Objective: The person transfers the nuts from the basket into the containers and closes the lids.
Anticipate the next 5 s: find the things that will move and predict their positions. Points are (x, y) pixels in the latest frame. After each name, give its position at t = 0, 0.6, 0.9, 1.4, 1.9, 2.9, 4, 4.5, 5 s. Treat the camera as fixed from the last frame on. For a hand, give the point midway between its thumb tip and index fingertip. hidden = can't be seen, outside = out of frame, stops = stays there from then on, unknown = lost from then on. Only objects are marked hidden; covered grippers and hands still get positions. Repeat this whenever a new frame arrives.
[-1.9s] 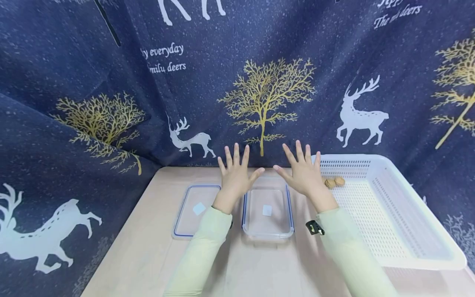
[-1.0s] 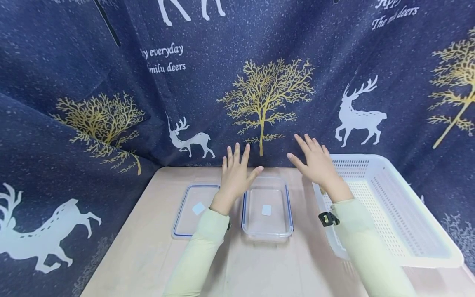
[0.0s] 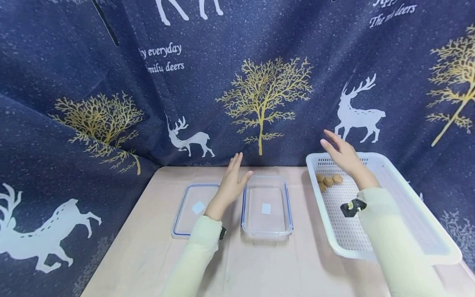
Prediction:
brown walnut: (337, 179) (337, 179) (337, 179) (337, 179) (337, 179) (338, 179) (339, 171) (339, 162) (340, 156)
left hand: (246, 162) (240, 172) (239, 178) (241, 188) (244, 195) stops
right hand: (324, 135) (343, 143) (345, 149) (347, 162) (342, 170) (340, 177) (342, 170) (343, 161) (343, 155)

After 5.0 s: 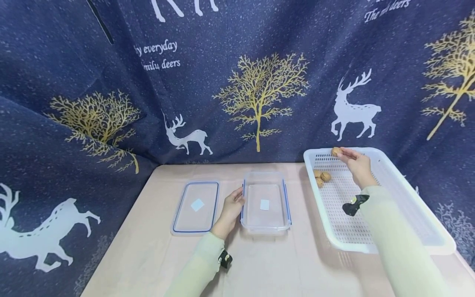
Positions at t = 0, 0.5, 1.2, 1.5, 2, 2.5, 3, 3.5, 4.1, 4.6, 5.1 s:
brown walnut: (336, 152) (327, 146) (301, 143) (290, 148) (271, 159) (262, 177) (256, 195) (252, 202) (253, 210) stops
right hand: (340, 151) (331, 144) (305, 142) (294, 147) (274, 158) (264, 178) (258, 195) (254, 202) (254, 206) (254, 192) (261, 166)

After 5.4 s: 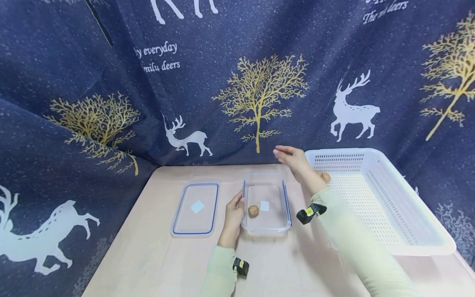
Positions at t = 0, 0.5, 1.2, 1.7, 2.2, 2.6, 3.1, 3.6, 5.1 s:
brown walnut: (325, 177) (325, 177) (325, 177) (325, 177) (325, 177) (326, 178) (326, 179) (326, 179) (330, 157)
right hand: (275, 149) (309, 131) (331, 150) (331, 163) (328, 173) (326, 175) (326, 176) (326, 176) (331, 156)

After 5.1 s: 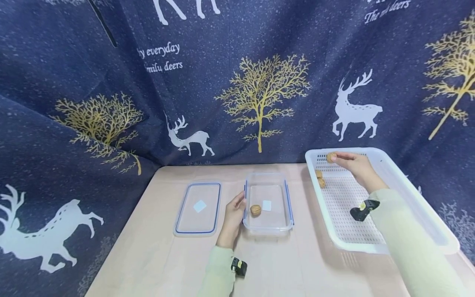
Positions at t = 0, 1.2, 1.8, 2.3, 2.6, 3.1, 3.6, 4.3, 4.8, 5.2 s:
brown walnut: (332, 157) (279, 157) (259, 170) (255, 182) (256, 189) (254, 196) stops
right hand: (333, 155) (280, 155) (259, 168) (255, 181) (256, 188) (255, 192) (258, 182) (277, 147) (302, 135) (317, 145)

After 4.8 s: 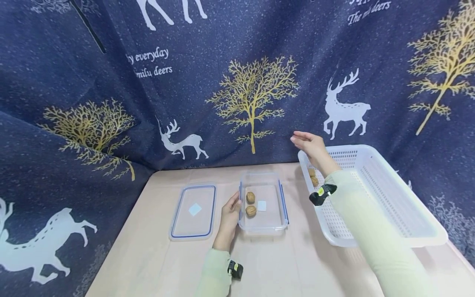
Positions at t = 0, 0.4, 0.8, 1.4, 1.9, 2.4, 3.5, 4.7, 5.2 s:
brown walnut: (315, 181) (315, 181) (315, 181) (315, 181) (315, 181) (315, 181) (319, 170) (294, 148) (266, 162)
right hand: (293, 135) (308, 144) (314, 154) (317, 166) (318, 175) (314, 180) (320, 170) (298, 147) (270, 162)

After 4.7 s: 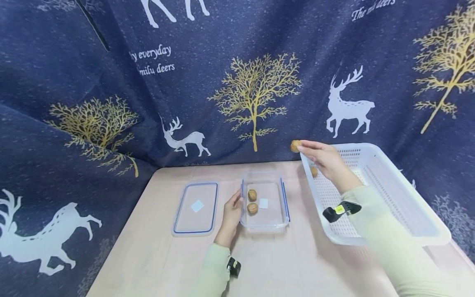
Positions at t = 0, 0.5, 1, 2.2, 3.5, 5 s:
brown walnut: (296, 146) (267, 160) (256, 178) (250, 200) stops
right hand: (299, 145) (271, 159) (259, 178) (253, 192) (306, 138) (316, 169)

